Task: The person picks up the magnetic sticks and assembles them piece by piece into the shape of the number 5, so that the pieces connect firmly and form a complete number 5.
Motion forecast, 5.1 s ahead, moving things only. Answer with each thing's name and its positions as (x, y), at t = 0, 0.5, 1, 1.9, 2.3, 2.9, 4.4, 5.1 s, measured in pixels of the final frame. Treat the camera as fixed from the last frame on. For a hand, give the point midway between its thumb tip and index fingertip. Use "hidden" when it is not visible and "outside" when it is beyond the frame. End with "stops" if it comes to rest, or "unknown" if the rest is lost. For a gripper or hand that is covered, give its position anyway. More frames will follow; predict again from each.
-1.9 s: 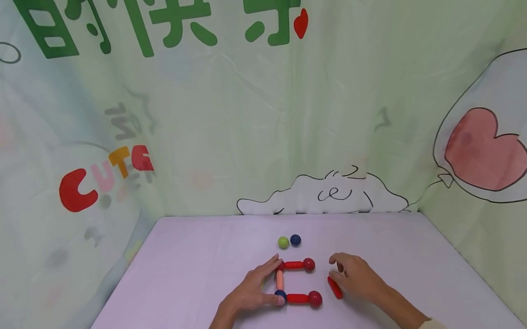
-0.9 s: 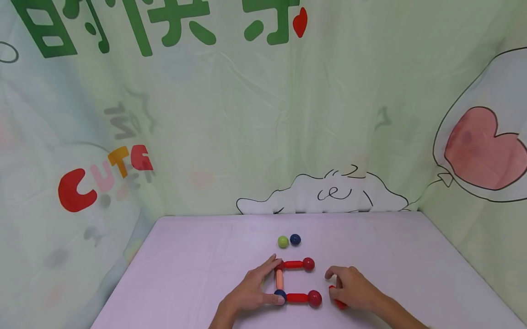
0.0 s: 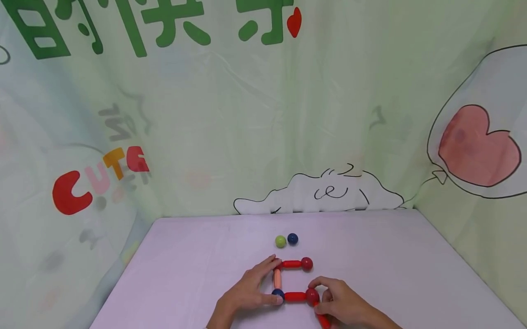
right hand: (321, 299) (320, 297) (321, 296) (322, 295) (321, 295) (318, 282) (305, 240) (307, 243)

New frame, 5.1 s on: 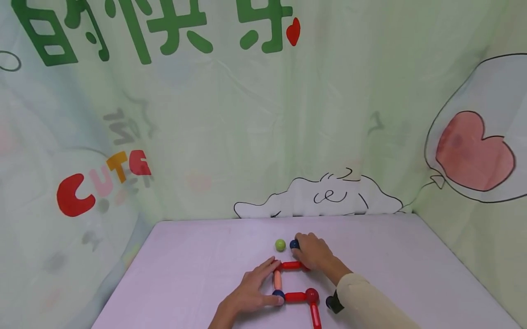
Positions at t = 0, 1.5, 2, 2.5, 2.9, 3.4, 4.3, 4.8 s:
dark blue magnetic ball: (295, 245) (314, 300) (314, 319) hidden hidden hidden outside outside
left hand: (296, 278) (296, 279) (295, 278) (295, 278) (295, 278) (295, 275) (273, 286) (269, 292)
right hand: (307, 247) (321, 297) (319, 326) outside outside (323, 311) (317, 276) (318, 273)

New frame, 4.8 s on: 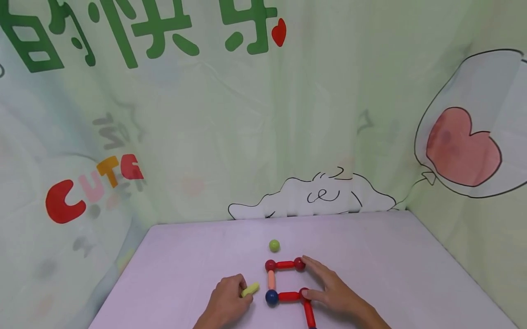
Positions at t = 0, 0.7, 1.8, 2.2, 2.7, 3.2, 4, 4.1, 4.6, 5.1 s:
pale yellow-green magnetic stick: (249, 291) (256, 304) hidden hidden hidden hidden hidden hidden hidden hidden
left hand: (262, 293) (268, 305) outside outside outside outside (293, 290) (289, 279) (286, 247) (292, 242)

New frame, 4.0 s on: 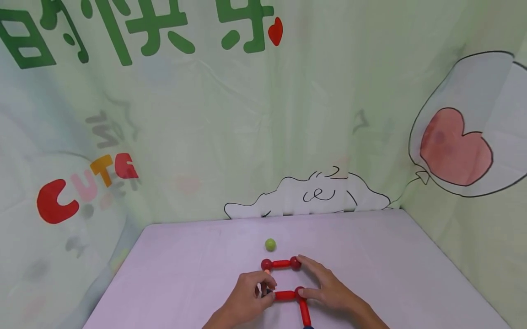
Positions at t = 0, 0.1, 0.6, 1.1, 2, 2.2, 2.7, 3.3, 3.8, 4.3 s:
lime green magnetic ball: (270, 245) (270, 245) (270, 245) (271, 245) (266, 244) (263, 245) (258, 255) (256, 283) (266, 319) outside
left hand: (289, 289) (285, 279) (283, 246) (288, 241) (283, 241) (280, 243) (275, 252) (276, 280) (290, 316) outside

